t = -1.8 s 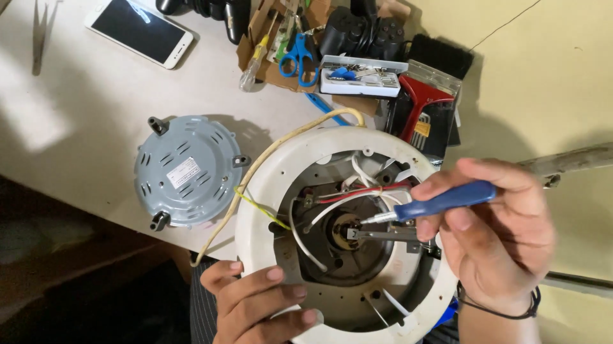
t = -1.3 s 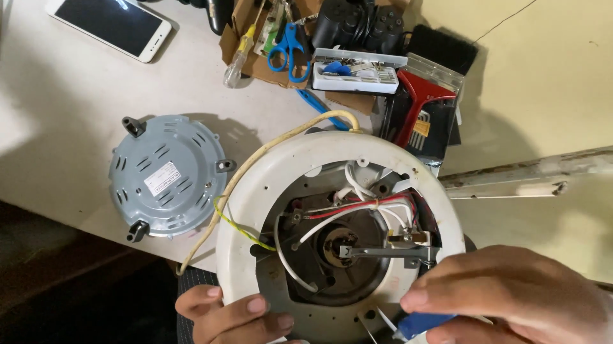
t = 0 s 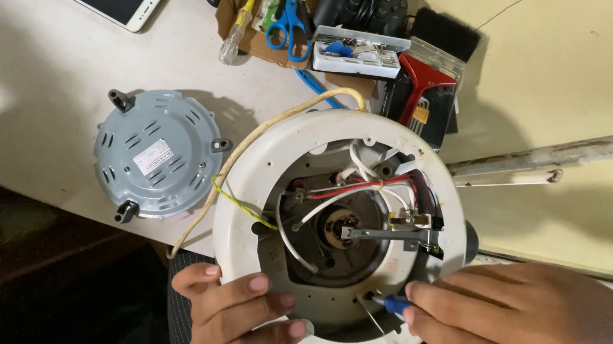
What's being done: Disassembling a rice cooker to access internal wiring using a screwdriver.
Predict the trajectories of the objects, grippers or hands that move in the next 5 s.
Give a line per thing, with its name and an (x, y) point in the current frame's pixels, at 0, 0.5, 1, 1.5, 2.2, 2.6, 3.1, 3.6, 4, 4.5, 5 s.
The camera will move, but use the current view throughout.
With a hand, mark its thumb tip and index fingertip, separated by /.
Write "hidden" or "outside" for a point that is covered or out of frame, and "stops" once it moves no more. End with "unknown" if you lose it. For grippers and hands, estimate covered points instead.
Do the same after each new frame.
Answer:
blue-handled screwdriver: (393, 304) (381, 304) (391, 293) (377, 308) (434, 293) (423, 299) (387, 279) (370, 278) (369, 280) hidden hidden
left hand: (294, 317)/(305, 328) (285, 323)/(296, 334) outside/(302, 333) outside/(299, 329) outside (379, 293)/(417, 278) (242, 257)/(254, 207) (252, 283)/(290, 255) (257, 289)/(294, 262) outside/(410, 324) (367, 341)/(379, 332)
right hand: (441, 340)/(413, 313) (380, 338)/(419, 311) (398, 315)/(437, 304) outside/(428, 343) (456, 308)/(435, 263) (432, 306)/(409, 275) (403, 291)/(386, 264) (382, 285)/(373, 262) (390, 285)/(367, 266) (372, 291)/(368, 248) (352, 293)/(360, 268)

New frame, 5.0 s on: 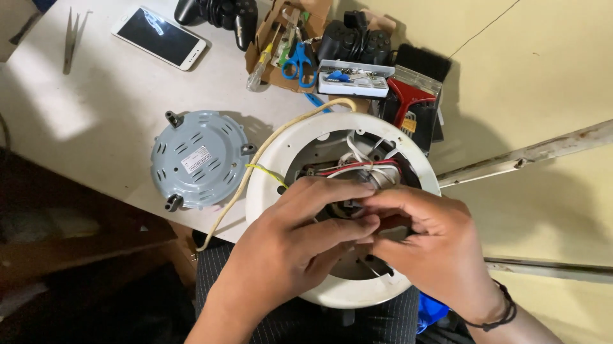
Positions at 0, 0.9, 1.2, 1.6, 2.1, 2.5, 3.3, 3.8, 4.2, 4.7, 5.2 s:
left hand: (366, 236)/(373, 226) (345, 239)/(362, 235) (363, 239)/(367, 232) (352, 233)/(387, 220) (359, 233)/(383, 221) (378, 253)/(377, 236) (378, 260)/(372, 243) (354, 242)/(390, 233) (361, 232)/(370, 235) (363, 233)/(372, 220) (379, 255)/(381, 245)
right hand: (358, 233)/(362, 208) (356, 236)/(351, 236) (355, 242)/(367, 225) (378, 230)/(363, 220) (361, 232)/(368, 218) (384, 238)/(354, 215) (383, 239)/(353, 214) (363, 233)/(382, 224) (371, 235)/(351, 206) (372, 226)/(391, 242) (369, 242)/(383, 249)

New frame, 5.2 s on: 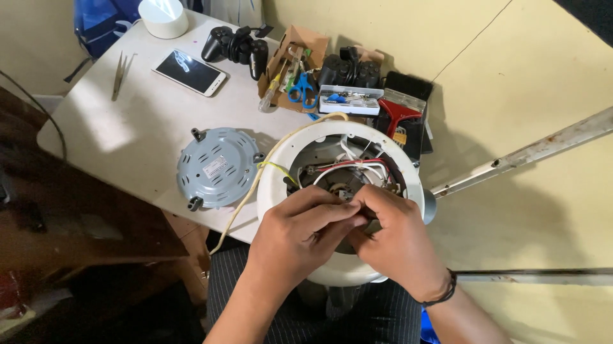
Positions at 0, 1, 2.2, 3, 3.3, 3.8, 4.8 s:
blue-handled screwdriver: hidden (350, 222) (467, 200) (416, 201) (415, 198) (446, 183) (439, 199)
white rice cooker body: (341, 202) (343, 204) (342, 200) (331, 209) (335, 231) (331, 196) (327, 193)
left hand: (358, 219)/(358, 208) (327, 283)/(324, 227) (369, 303)/(348, 255) (281, 265)/(286, 264) (263, 276)/(258, 277) (288, 228)/(292, 223) (297, 269)/(288, 236)
right hand: (356, 221)/(366, 223) (348, 231)/(329, 204) (477, 202)/(486, 173) (422, 199)/(427, 174) (422, 201)/(431, 175) (469, 176)/(466, 159) (458, 192)/(467, 173)

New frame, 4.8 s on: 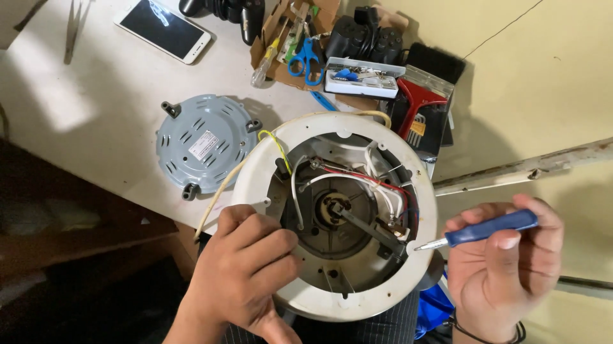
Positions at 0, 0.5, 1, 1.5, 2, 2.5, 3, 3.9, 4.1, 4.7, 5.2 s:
blue-handled screwdriver: (477, 232) (443, 237) (380, 263) (373, 274) (371, 269) (367, 272) (374, 295) (359, 303) (360, 297) (357, 278) hidden
white rice cooker body: (334, 215) (338, 222) (338, 222) (339, 217) (338, 209) (338, 211) (338, 212) (339, 214) (338, 214) (339, 194) (341, 217)
left hand: outside/(283, 273) outside/(300, 304) (324, 331)/(299, 301) (325, 329)/(300, 302) (306, 298)/(306, 288) (296, 277)/(306, 284) (299, 295)/(301, 282) (307, 312)/(308, 303) (302, 300)/(305, 304) (321, 267)/(338, 277) (366, 309)/(403, 279)
right hand: (508, 232)/(519, 203) (460, 242)/(472, 199) (392, 270)/(390, 229) (360, 295)/(379, 239) (374, 283)/(367, 244) (362, 299)/(357, 260) (348, 297)/(350, 281) (353, 309)/(339, 281) (365, 316)/(344, 281) (374, 289)/(363, 265) (372, 271)/(367, 275)

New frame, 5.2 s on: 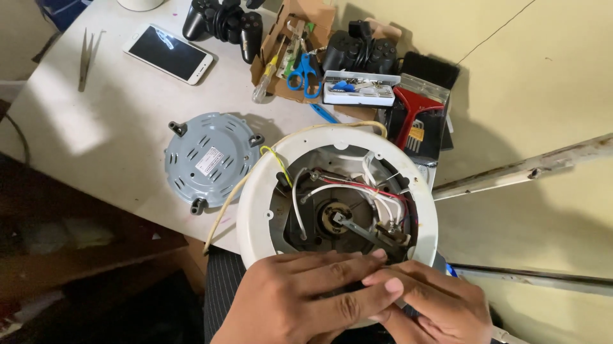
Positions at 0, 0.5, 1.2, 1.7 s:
white rice cooker body: (337, 225) (337, 225) (348, 230) (343, 236)
left hand: (365, 311)/(399, 282) (362, 302)/(389, 284) (399, 334)/(380, 300) (418, 293)/(373, 274)
right hand: (373, 276)/(368, 280) (357, 297)/(360, 296) (367, 286)/(397, 287) outside/(398, 304)

